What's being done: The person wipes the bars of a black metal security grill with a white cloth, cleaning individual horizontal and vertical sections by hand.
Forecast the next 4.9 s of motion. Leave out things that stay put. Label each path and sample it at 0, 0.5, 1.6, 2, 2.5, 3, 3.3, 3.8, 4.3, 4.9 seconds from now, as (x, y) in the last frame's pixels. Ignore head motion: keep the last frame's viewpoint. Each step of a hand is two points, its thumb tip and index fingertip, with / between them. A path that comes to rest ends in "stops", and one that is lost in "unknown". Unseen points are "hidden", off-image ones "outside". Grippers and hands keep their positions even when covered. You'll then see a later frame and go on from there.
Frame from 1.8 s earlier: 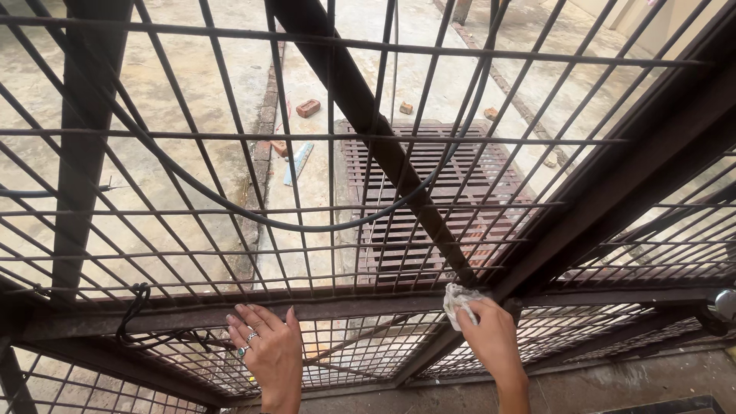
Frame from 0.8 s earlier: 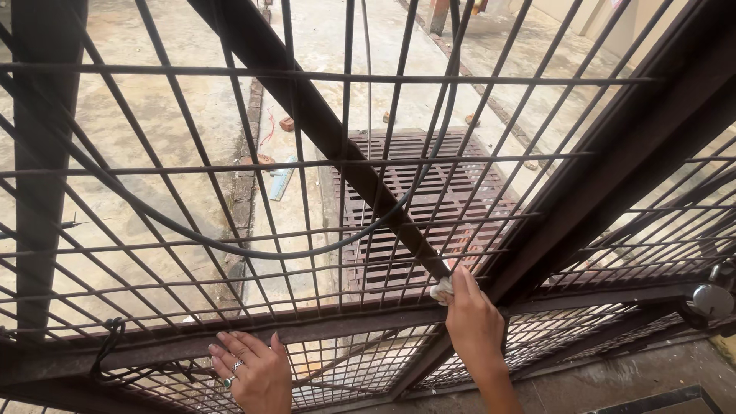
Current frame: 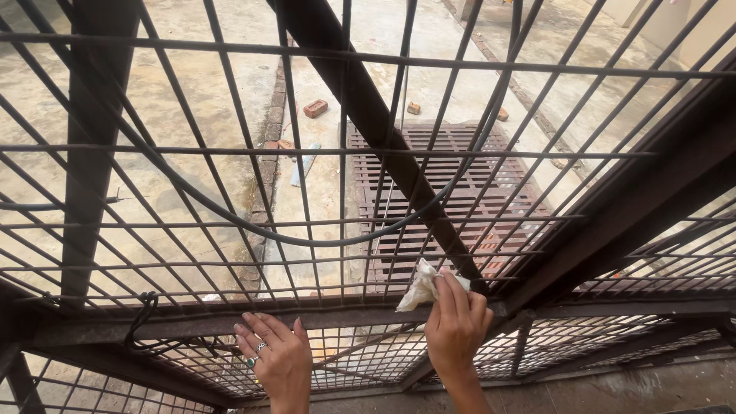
white cloth: (425, 286) (433, 289) (414, 306) (359, 304) (364, 292) (356, 295) (355, 291) (294, 302) (321, 279) (293, 304)
left hand: (296, 318)/(257, 315) (294, 317)/(255, 313) (301, 321)/(268, 305) (347, 324)/(341, 307) (379, 296)/(377, 279) (388, 325)/(376, 272) (382, 293)/(371, 267) (326, 314)/(320, 297) (331, 304)/(327, 263) (314, 323)/(302, 308)
right hand: (439, 295)/(440, 276) (436, 303)/(443, 278) (420, 321)/(419, 306) (406, 341)/(404, 313) (399, 314)/(407, 277) (387, 316)/(405, 278) (390, 314)/(405, 278) stops

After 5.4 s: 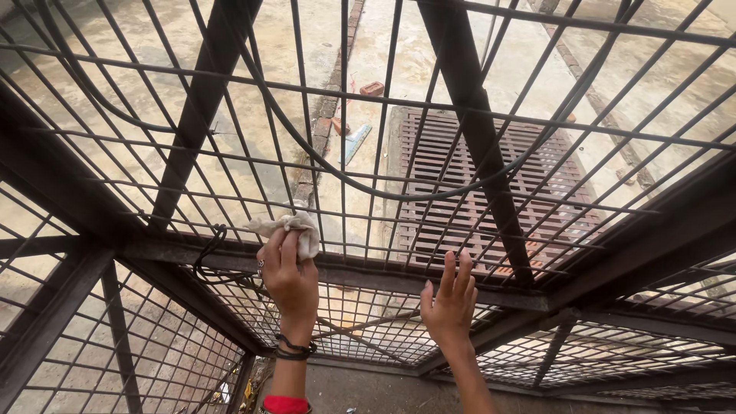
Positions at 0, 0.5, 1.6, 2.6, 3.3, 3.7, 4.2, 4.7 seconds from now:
white cloth: (293, 232) (289, 229) (320, 276) (459, 292) (324, 269) (355, 279) (515, 306) (464, 298)
left hand: (306, 243)/(296, 227) (285, 250)/(283, 229) (332, 296)/(326, 283) (325, 286)/(265, 276) (317, 287)/(287, 286) (320, 285)/(288, 295) stops
right hand: (429, 285)/(451, 254) (428, 286)/(451, 255) (425, 288)/(449, 254) (450, 311)/(457, 293) (324, 286)/(319, 269) (364, 293)/(358, 278) (513, 321)/(517, 303) (466, 323)/(462, 305)

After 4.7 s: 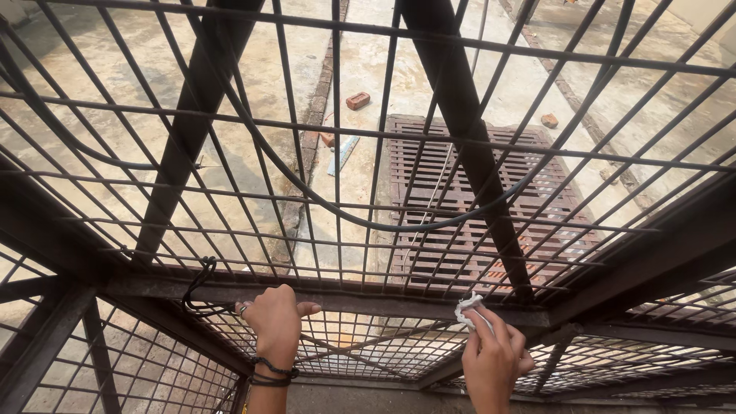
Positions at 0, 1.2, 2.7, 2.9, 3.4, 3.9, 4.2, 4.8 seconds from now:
white cloth: (469, 309) (376, 300) (322, 304) (338, 306) (502, 322) (510, 329) (500, 328) (504, 319)
right hand: (472, 334)/(467, 317) (355, 330)/(346, 312) (326, 320)/(317, 296) (346, 320)/(334, 302) (513, 324)/(512, 308) (523, 330)/(531, 312) (509, 336)/(506, 319) (490, 329)/(507, 314)

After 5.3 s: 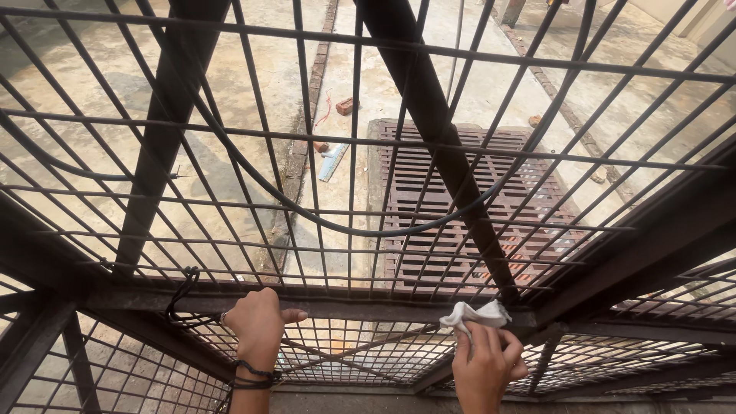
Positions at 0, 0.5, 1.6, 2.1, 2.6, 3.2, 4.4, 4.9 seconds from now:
white cloth: (474, 316) (484, 328) (303, 309) (333, 305) (461, 313) (530, 321) (334, 315) (418, 317)
left hand: (306, 318)/(270, 325) (307, 318)/(272, 324) (292, 320)/(272, 309) stops
right hand: (458, 333)/(467, 327) (501, 328)/(500, 311) (304, 331)/(298, 307) (347, 326)/(332, 307) (467, 332)/(459, 312) (523, 346)/(529, 319) (345, 344)/(328, 311) (431, 338)/(421, 310)

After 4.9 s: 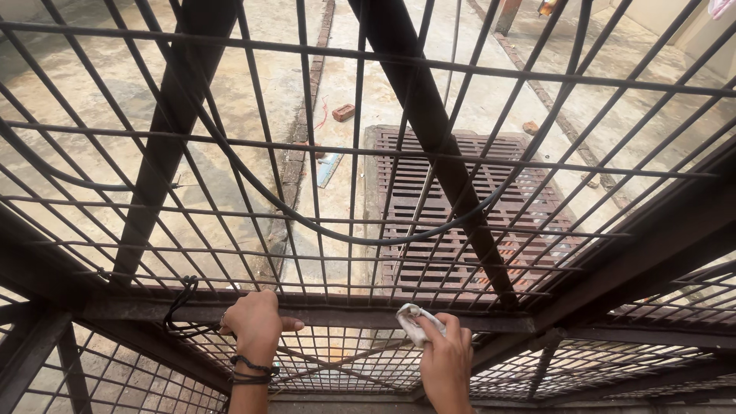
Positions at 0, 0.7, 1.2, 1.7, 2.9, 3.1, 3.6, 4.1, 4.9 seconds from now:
white cloth: (415, 322) (520, 329) (452, 333) (503, 327) (456, 327) (448, 326) (452, 326) (406, 325) (333, 319)
left hand: (304, 329)/(265, 318) (301, 327)/(268, 336) (409, 392)/(390, 394) (462, 357)/(479, 345) (463, 354)/(457, 340) (443, 356)/(455, 341) (440, 375)/(450, 373) (351, 334)/(369, 333) (284, 351)/(278, 345)
right hand: (428, 343)/(418, 315) (510, 345)/(530, 322) (450, 355)/(458, 322) (487, 342)/(510, 317) (447, 348)/(460, 315) (440, 348)/(451, 313) (437, 345)/(456, 316) (402, 348)/(411, 313) (331, 348)/(332, 312)

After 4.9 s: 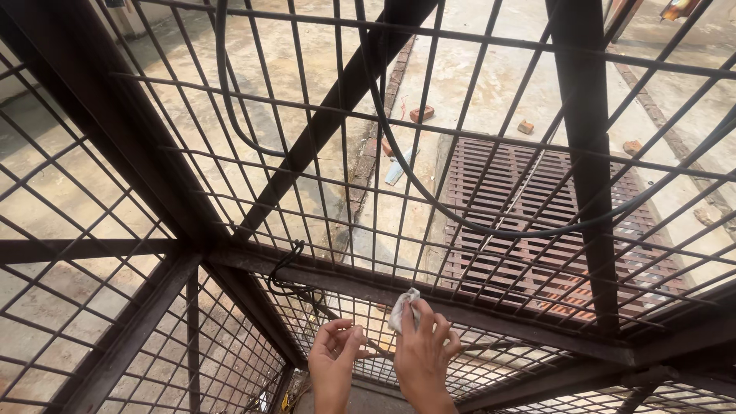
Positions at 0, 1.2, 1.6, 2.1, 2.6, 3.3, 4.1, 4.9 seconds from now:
white cloth: (405, 309) (634, 287) (627, 308) (603, 271) (558, 294) (496, 308) (461, 294) (423, 267)
left hand: (358, 330)/(351, 324) (384, 275)/(354, 255) (383, 274)/(354, 254) (385, 275)/(356, 253) (383, 277)/(355, 254) (387, 278)/(361, 255) stops
right hand: (400, 337)/(405, 302) (612, 308)/(657, 283) (637, 345)/(644, 309) (579, 288)/(604, 268) (557, 312)/(569, 292) (492, 322)/(494, 310) (446, 316)/(462, 283) (411, 274)/(428, 267)

